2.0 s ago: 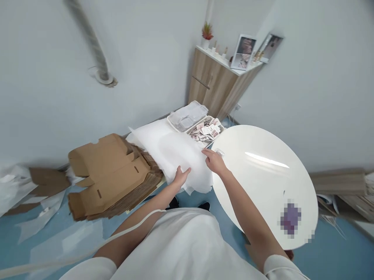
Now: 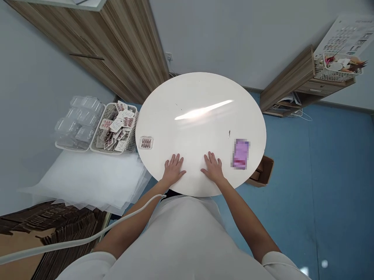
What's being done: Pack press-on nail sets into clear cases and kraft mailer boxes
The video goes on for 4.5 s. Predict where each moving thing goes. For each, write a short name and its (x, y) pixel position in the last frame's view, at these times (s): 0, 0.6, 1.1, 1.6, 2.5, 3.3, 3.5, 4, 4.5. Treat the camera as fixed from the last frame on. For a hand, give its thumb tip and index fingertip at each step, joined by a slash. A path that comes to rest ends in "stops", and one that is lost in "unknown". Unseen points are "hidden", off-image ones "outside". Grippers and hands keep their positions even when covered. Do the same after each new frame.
clear case of press-on nails: (147, 143) (147, 143) (147, 144) (164, 149) (198, 164) (195, 166) stops
left hand: (185, 171)/(184, 160) (146, 156)/(135, 146) (142, 154)/(139, 144) (157, 160)/(157, 149) (191, 178)/(192, 166) (179, 179)/(183, 176) (175, 178)/(180, 177) (176, 169)/(178, 171) (178, 162)/(177, 162)
right hand: (203, 169)/(204, 156) (168, 161)/(171, 150) (147, 155)/(153, 144) (167, 162)/(169, 151) (203, 179)/(202, 167) (204, 179)/(203, 180) (201, 186)/(203, 179) (209, 183)/(206, 175) (211, 168)/(211, 167)

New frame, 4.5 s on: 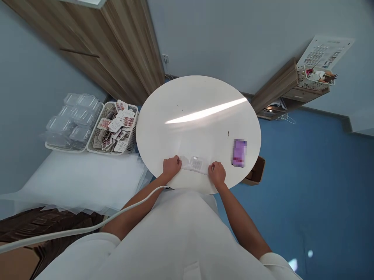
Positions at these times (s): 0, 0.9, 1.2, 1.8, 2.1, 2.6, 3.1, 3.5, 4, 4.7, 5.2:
white foam wrapping sheet: (195, 158) (196, 161) (195, 167) (193, 162) (193, 162) (194, 164) (191, 174) (193, 168) (190, 163) (197, 164) (196, 164)
left hand: (180, 161)/(179, 162) (187, 179)/(195, 170) (186, 184)/(192, 178) (179, 167)/(180, 165) (178, 165)/(177, 163) (187, 180)/(193, 166) (186, 190)/(190, 178) (187, 176)/(187, 174) (178, 166)/(175, 169) (181, 170)/(182, 160) (188, 187)/(199, 174)
right hand: (212, 167)/(212, 166) (197, 180)/(198, 173) (196, 187)/(198, 180) (200, 167)/(201, 164) (206, 168)/(205, 165) (195, 180)/(194, 169) (194, 192)/(194, 182) (197, 177)/(195, 175) (199, 167)/(200, 164) (208, 177)/(214, 169) (203, 172)/(208, 167)

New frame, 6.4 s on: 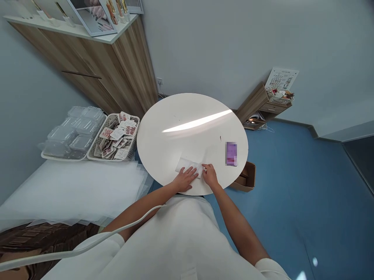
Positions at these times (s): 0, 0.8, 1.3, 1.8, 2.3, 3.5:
left hand: (191, 188)/(199, 175) (178, 172)/(172, 168) (191, 174)/(192, 172) (193, 180)/(195, 177) (190, 176)/(195, 168) (186, 168)/(182, 166)
right hand: (203, 172)/(201, 166) (194, 177)/(194, 164) (194, 176)/(193, 164) (195, 170)/(195, 165) (194, 175)/(195, 164) (197, 166)/(197, 167)

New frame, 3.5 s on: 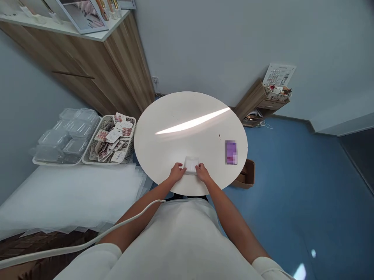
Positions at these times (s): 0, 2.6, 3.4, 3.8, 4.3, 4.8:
white foam wrapping sheet: (191, 166) (146, 147) stops
left hand: (185, 169)/(182, 166) (144, 157)/(141, 147) (146, 173)/(137, 164) (138, 199)/(129, 191) outside/(34, 279) outside
right hand: (197, 167)/(197, 167) (147, 157)/(155, 144) (157, 166)/(164, 153) (152, 186)/(154, 169) (79, 240)/(77, 226) outside/(11, 264)

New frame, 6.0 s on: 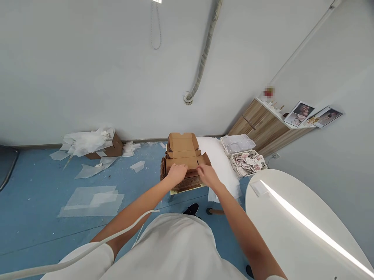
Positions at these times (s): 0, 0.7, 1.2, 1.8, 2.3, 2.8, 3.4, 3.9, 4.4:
kraft mailer box: (184, 154) (187, 153) (193, 163) (221, 176) (284, 223) (291, 251) (290, 244) (284, 242) (286, 241)
left hand: (185, 171)/(185, 173) (184, 163)/(185, 166) (189, 182)/(191, 184) (204, 176)/(193, 159) (261, 214)/(260, 208) (275, 232)/(277, 229) (268, 242)/(276, 238) (271, 240)/(284, 236) (274, 241)/(292, 235)
right hand: (200, 170)/(198, 170) (194, 184)/(192, 175) (215, 170)/(216, 165) (252, 193)/(247, 189) (323, 272)/(313, 260) outside outside (313, 261)/(306, 257) (311, 262)/(319, 264)

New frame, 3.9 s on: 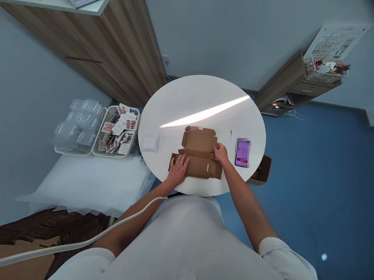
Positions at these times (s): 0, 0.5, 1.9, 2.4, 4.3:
kraft mailer box: (198, 155) (197, 154) (190, 162) (190, 162) (194, 164)
left hand: (186, 174)/(190, 158) (188, 171)/(192, 151) (175, 173)/(171, 165) (176, 171)/(174, 166) (183, 187)/(184, 160)
right hand: (214, 147)/(213, 145) (211, 153)/(217, 144) (198, 182)/(199, 161) (196, 182)/(197, 161) (212, 174)/(212, 170)

